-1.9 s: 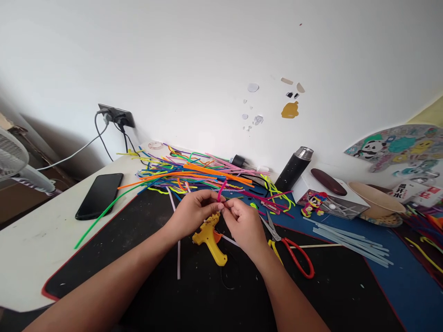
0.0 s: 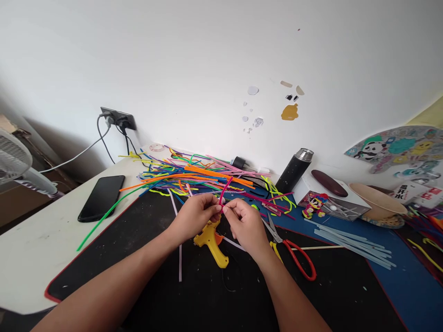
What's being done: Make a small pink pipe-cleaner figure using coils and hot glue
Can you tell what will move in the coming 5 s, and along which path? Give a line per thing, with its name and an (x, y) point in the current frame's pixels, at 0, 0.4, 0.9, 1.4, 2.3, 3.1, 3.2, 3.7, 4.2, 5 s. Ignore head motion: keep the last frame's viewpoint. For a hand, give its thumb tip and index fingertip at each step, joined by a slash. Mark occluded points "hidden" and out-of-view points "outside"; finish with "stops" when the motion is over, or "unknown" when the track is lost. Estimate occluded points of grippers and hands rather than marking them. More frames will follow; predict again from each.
magenta pipe cleaner with coiled end: (221, 196) (220, 191) (218, 193) (222, 194) (213, 186) (212, 200) (211, 203) (206, 206) hidden hidden
left hand: (227, 207)/(219, 212) (227, 202)/(220, 208) (228, 207)/(222, 209) (225, 203)/(221, 209) (214, 196)/(210, 203) (210, 206)/(208, 212) (208, 209)/(206, 215) (204, 202)/(204, 205) (224, 200)/(218, 202) (226, 197)/(222, 194)
right hand: (224, 207)/(225, 215) (223, 205)/(225, 211) (226, 204)/(228, 211) (223, 206)/(225, 213) (232, 199)/(231, 205) (232, 199)/(231, 205) (230, 201)/(229, 206) (230, 202)/(228, 207) (233, 199)/(231, 205) (235, 198)/(233, 204)

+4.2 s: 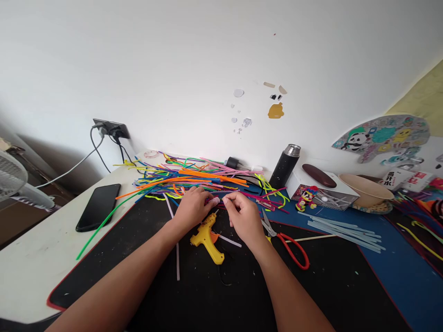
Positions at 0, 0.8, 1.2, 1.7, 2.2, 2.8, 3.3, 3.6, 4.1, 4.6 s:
left hand: (218, 199)/(212, 202) (218, 196)/(214, 194) (218, 200)/(214, 196) (218, 200)/(218, 198) (216, 199)/(221, 198) (219, 202)/(219, 197) (223, 209)/(217, 200) (221, 202)/(219, 199) (218, 201)/(219, 192) (217, 202)/(217, 194)

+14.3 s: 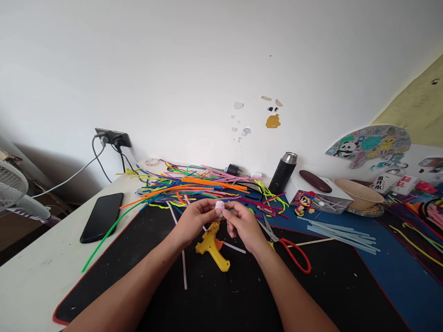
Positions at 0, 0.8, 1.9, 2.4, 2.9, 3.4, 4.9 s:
right hand: (222, 209)/(221, 210) (222, 209)/(222, 212) (224, 206)/(223, 210) (221, 210)/(221, 213) (221, 210)/(224, 218) (221, 210)/(225, 218) (225, 205)/(226, 211)

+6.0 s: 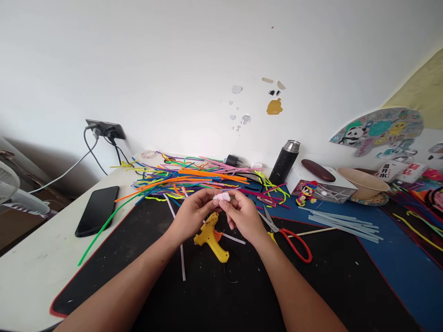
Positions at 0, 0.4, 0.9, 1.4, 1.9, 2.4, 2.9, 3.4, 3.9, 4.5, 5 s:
pale pink coiled pipe-cleaner figure: (221, 198) (219, 202) (221, 202) (223, 201) (222, 203) (218, 200) (218, 201) (212, 198) (203, 193) (207, 193) (219, 205)
left hand: (223, 199)/(224, 196) (225, 208)/(225, 196) (224, 208)/(225, 198) (222, 199)/(226, 197) (224, 208)/(227, 195) (220, 201)/(221, 194) (221, 204)/(221, 195) (211, 198)/(213, 195) (197, 192)/(206, 190) (203, 192)/(210, 189) (218, 201)/(215, 202)

